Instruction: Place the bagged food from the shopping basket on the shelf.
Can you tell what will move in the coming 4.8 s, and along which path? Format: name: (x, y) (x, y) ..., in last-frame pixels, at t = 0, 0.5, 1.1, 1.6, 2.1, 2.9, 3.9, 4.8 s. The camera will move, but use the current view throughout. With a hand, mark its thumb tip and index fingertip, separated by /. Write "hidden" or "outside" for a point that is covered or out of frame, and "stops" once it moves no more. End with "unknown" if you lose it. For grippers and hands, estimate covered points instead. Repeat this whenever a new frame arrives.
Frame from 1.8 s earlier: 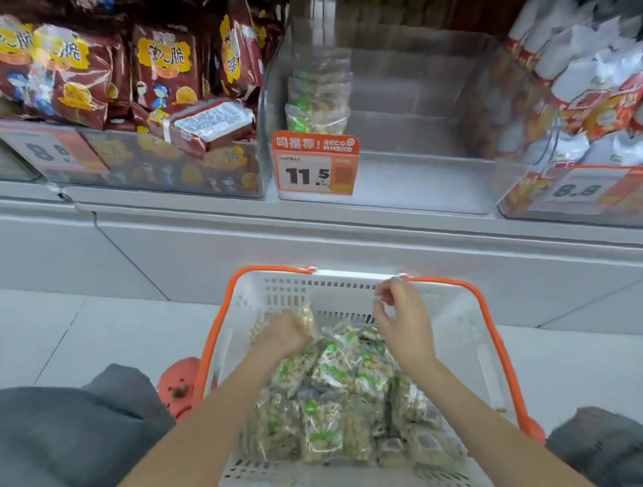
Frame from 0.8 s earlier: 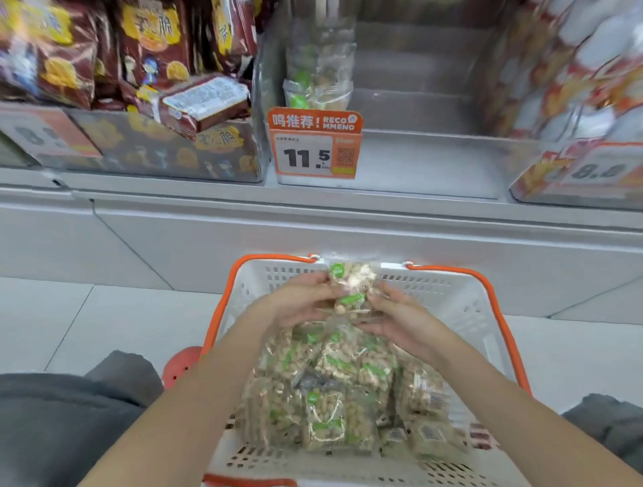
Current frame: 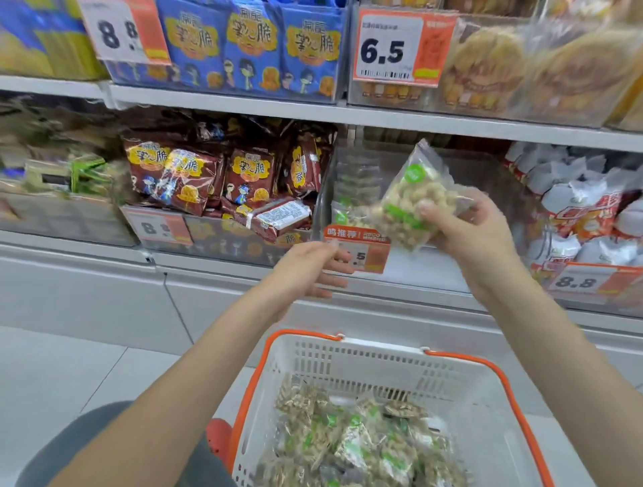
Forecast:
clear bag of peanuts with green label: (415, 199) (348, 218) (356, 221) stops
clear bag of peanuts with green label: hidden hidden (298, 402) (303, 399) (321, 382) (396, 326) (406, 330) (428, 173)
clear bag of peanuts with green label: hidden hidden hidden (385, 427) (369, 409) (440, 347) (417, 340) (427, 177)
left hand: (338, 242)/(351, 257) (350, 281)/(348, 280) (328, 330)/(325, 328) (287, 428)/(304, 378) (323, 374)/(312, 365) (398, 298)/(404, 309) (434, 362)/(405, 322) (363, 292)/(363, 261)
right hand: (413, 210)/(430, 200) (361, 224)/(361, 217) (402, 270)/(409, 273) (362, 467)/(374, 418) (374, 409)/(383, 401) (444, 314)/(426, 317) (432, 312)/(430, 294) (410, 168)/(427, 167)

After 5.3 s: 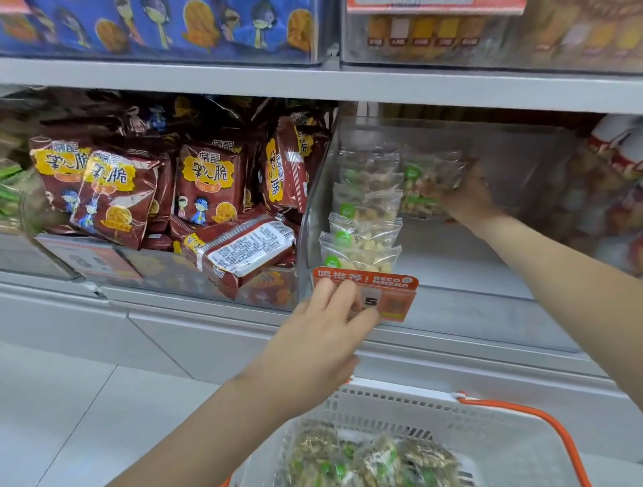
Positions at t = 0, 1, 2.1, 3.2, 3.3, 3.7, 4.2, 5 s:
clear bag of peanuts with green label: hidden outside outside (459, 484) (444, 435) outside (486, 476) (604, 439)
clear bag of peanuts with green label: hidden outside outside outside outside outside outside (624, 479)
left hand: (352, 365)/(363, 325) (360, 418)/(374, 384) outside/(347, 457) (468, 467)/(454, 420) (470, 472)/(449, 404) outside/(493, 443) outside/(466, 401) outside/(472, 352)
right hand: (411, 178)/(455, 166) (493, 351)/(508, 331) outside (507, 481)/(542, 409) outside/(504, 422) outside/(500, 393) outside/(516, 420) (536, 468)/(572, 349)

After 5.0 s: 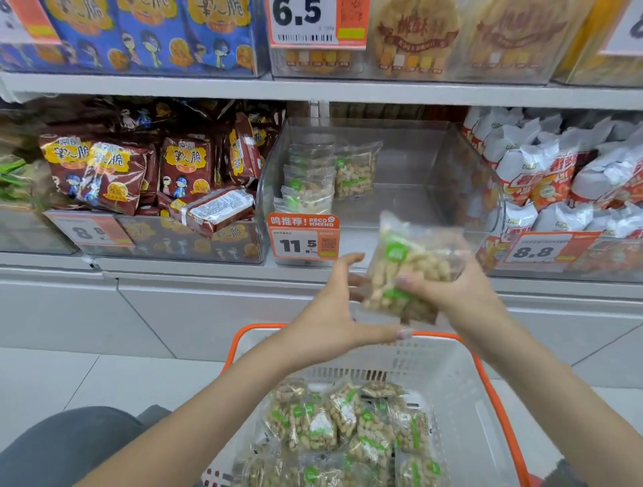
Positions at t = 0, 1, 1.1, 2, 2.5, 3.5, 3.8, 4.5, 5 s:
clear bag of peanuts with green label: (410, 263) (359, 183) stops
clear bag of peanuts with green label: (412, 273) (359, 190) stops
clear bag of peanuts with green label: hidden hidden hidden (274, 478) (282, 467) (328, 343) (344, 326) (325, 323) (343, 347)
clear bag of peanuts with green label: hidden hidden hidden (371, 435) (372, 438) (402, 363) (387, 354) (388, 353) (378, 358)
left hand: (402, 328)/(368, 255) (344, 260)/(326, 228) (343, 259)/(325, 229) (308, 386)/(306, 354) (282, 483)/(283, 448) (325, 308)/(317, 319) (319, 324)/(321, 296) (328, 287)/(326, 294) (366, 312)/(360, 323)
right hand: (386, 292)/(418, 240) (346, 198)/(364, 193) (346, 197)/(364, 191) (362, 375)/(368, 356) (380, 454)/(382, 405) (395, 372)/(400, 335) (378, 367)/(378, 317) (387, 362)/(385, 326) (371, 327)/(369, 322)

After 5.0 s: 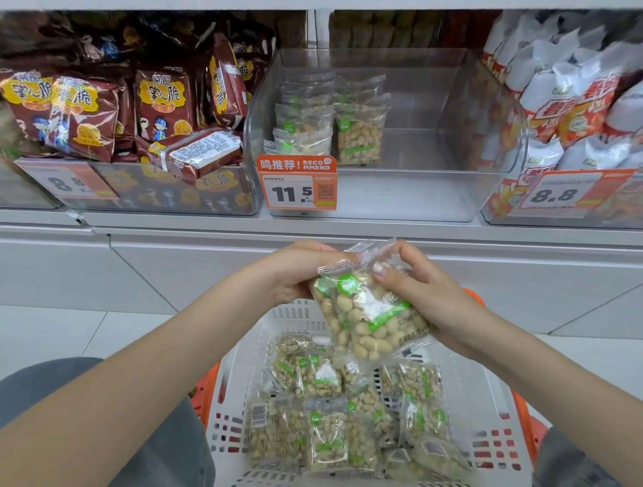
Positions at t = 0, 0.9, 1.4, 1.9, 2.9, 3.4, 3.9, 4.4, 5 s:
clear bag of peanuts with green label: (340, 296) (381, 271) (438, 136) (360, 134) (366, 138) (364, 129) stops
clear bag of peanuts with green label: (377, 306) (387, 277) (433, 149) (361, 147) (365, 150) stops
clear bag of peanuts with green label: (271, 427) (271, 427) (271, 427) (271, 427) (271, 427) (271, 427) (273, 430) (276, 425) (358, 285)
clear bag of peanuts with green label: (329, 437) (329, 437) (329, 437) (329, 437) (329, 437) (329, 437) (329, 437) (320, 410) (414, 285)
left hand: (366, 262)/(359, 274) (397, 326)/(362, 253) (385, 278)/(355, 198) (351, 233)/(330, 181) (343, 240)/(337, 196) (327, 262)/(325, 220) (279, 430)/(284, 404) (280, 448)/(278, 413) (368, 298)/(386, 280)
right hand: (370, 275)/(368, 271) (366, 300)/(383, 231) (415, 147)/(441, 121) (341, 152)/(354, 145) (362, 167)/(396, 124) (404, 155)/(426, 119) (360, 410)/(365, 393) (318, 407)/(334, 403) (410, 256)/(374, 267)

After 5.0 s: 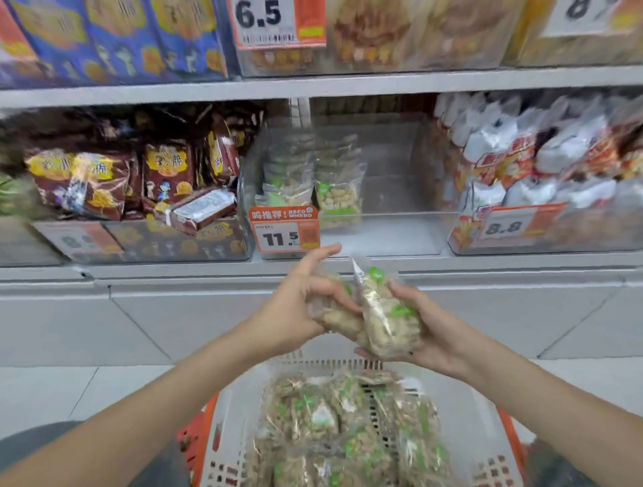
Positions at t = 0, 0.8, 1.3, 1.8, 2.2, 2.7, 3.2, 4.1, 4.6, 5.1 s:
clear bag of peanuts with green label: (337, 313) (322, 287) (321, 287) (336, 300) (344, 288) (363, 289) (367, 295) (346, 208) stops
clear bag of peanuts with green label: (387, 311) (388, 286) (385, 290) (386, 287) (373, 295) (372, 294) (372, 300) (344, 217) stops
left hand: (350, 326)/(363, 309) (323, 311)/(323, 291) (326, 294)/(327, 283) (340, 317)/(332, 296) (358, 317)/(359, 276) (379, 341)/(353, 266) (376, 344)/(351, 284) (344, 300)/(344, 238) (331, 312)/(338, 260) (282, 409)/(292, 382)
right hand: (384, 287)/(354, 299) (395, 277)/(376, 285) (389, 278)/(367, 286) (392, 275)/(376, 273) (377, 282)/(378, 265) (355, 307)/(394, 249) (360, 327)/(367, 272) (339, 214)/(347, 189) (346, 203)/(358, 178) (377, 382)/(381, 369)

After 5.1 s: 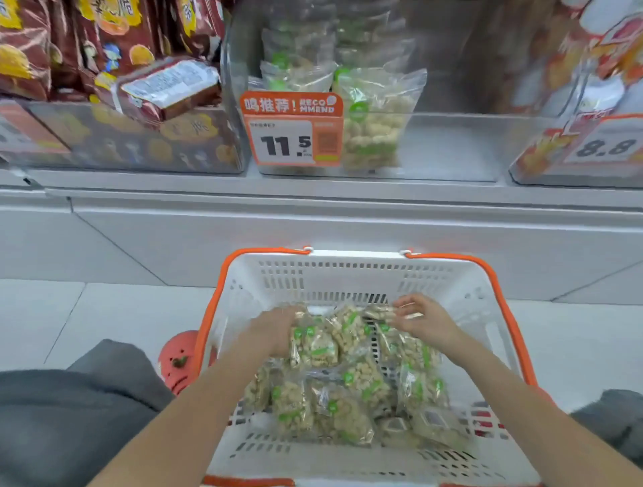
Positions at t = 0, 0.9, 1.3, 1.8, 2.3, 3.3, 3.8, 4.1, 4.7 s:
clear bag of peanuts with green label: (256, 389) (264, 405) (323, 314) (364, 262) (375, 266) (353, 283) (432, 232) (406, 237) (419, 208)
clear bag of peanuts with green label: (418, 349) (421, 350) (414, 329) (439, 268) (455, 246) (435, 270) (450, 253) (416, 245) (427, 221)
left hand: (282, 344)/(294, 315) (265, 384)/(261, 374) (306, 310)/(314, 296) (356, 287)/(371, 245) (382, 257)/(392, 262) (361, 271)/(370, 243) (341, 151)/(377, 198) (432, 302)/(370, 221) (429, 291)/(391, 188)
right hand: (388, 322)/(393, 309) (412, 363)/(408, 338) (399, 323)/(413, 315) (447, 261)/(382, 244) (475, 257)/(400, 228) (435, 285)/(418, 243) (433, 255)/(423, 221) (411, 245)/(407, 210) (396, 286)/(427, 154)

